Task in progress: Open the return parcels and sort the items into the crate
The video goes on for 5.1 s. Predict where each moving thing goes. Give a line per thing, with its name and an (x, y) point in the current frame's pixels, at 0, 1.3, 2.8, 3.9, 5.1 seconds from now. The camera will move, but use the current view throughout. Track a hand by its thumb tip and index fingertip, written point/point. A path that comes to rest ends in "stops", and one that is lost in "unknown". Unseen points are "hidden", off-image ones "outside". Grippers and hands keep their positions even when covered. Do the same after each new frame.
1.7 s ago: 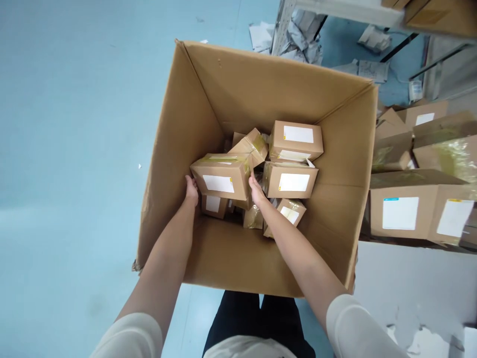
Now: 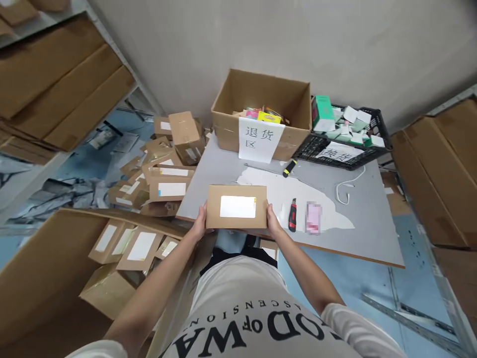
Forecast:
small brown cardboard parcel with white label: (237, 207) (262, 199) (264, 197) (263, 194) (262, 199)
left hand: (201, 205)/(215, 196) (241, 214)/(241, 201) (243, 194)/(242, 192) (239, 197)/(241, 195) (240, 212)/(240, 203)
right hand: (271, 202)/(258, 199) (274, 224)/(282, 208) unknown

